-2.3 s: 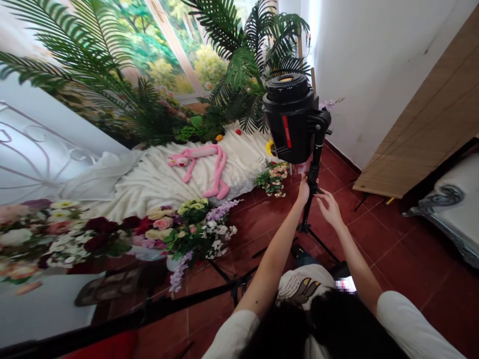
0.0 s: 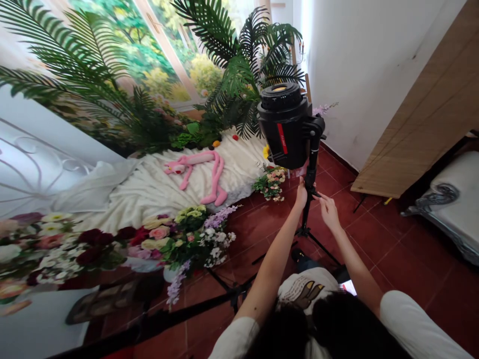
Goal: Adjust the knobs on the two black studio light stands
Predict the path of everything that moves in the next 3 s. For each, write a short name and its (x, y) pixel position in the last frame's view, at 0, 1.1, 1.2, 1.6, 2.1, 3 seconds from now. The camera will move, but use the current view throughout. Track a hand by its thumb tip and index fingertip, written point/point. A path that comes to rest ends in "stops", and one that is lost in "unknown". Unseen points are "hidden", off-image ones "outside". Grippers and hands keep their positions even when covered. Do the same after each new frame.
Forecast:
black light stand with red-labelled studio light: (312, 167) (314, 179) stops
black light stand with round reflector lamp: (150, 324) (150, 324) (150, 324) (150, 324) outside outside
left hand: (301, 176)/(311, 182) (286, 232)/(289, 234) unknown
right hand: (321, 199)/(313, 196) (289, 220)/(287, 221) (279, 225)/(278, 227) (226, 261)/(228, 264) (144, 300)/(162, 299) (143, 307)/(146, 303)

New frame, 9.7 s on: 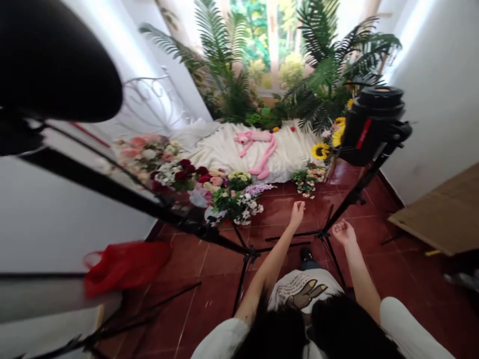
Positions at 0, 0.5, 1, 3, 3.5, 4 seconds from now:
black light stand with red-labelled studio light: (365, 181) (366, 175) (365, 174) (382, 152) (379, 158) (377, 161)
left hand: (303, 202)/(303, 203) (363, 193)/(358, 187) (362, 192)/(358, 188) (365, 180)/(364, 186) stops

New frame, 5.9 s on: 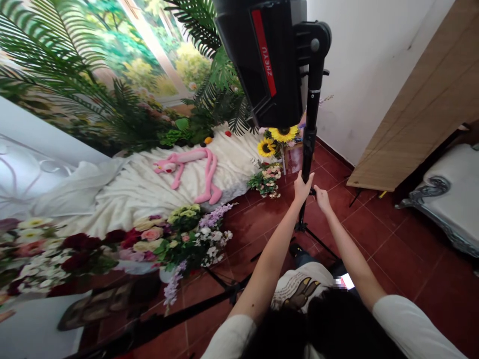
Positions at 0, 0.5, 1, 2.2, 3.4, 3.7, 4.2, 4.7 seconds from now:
black light stand with red-labelled studio light: (308, 152) (311, 159) outside stops
black light stand with round reflector lamp: (146, 328) (146, 328) (146, 328) outside outside outside outside outside
left hand: (313, 174)/(310, 176) (293, 219)/(294, 216) unknown
right hand: (315, 184)/(315, 199) (316, 191)/(312, 203) (259, 221)/(266, 230) unknown

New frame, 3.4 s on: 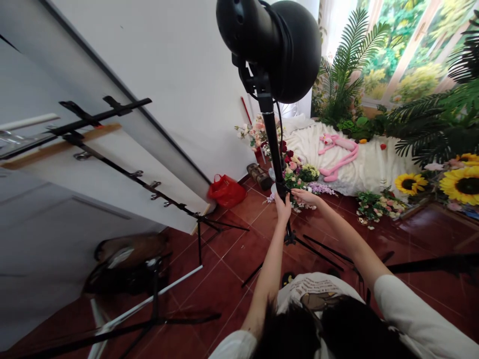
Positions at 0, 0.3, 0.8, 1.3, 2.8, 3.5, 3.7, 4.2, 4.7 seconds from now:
black light stand with round reflector lamp: (278, 168) (278, 167) (278, 167) (278, 166) (278, 170) (277, 167) (276, 161) (275, 154) (275, 156)

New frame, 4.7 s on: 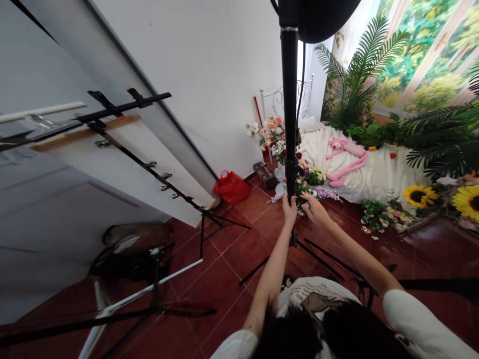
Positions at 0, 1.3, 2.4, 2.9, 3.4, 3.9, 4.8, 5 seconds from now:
left hand: (293, 196)/(294, 195) (293, 196)/(294, 196) (294, 196)/(294, 195) (293, 196)/(294, 196) (293, 196)/(294, 195) (293, 196)/(294, 195) (297, 221)/(291, 216) (307, 227)/(304, 222)
right hand: (302, 206)/(299, 197) (296, 191)/(297, 191) (294, 189)/(297, 191) (299, 192)/(295, 197) unknown

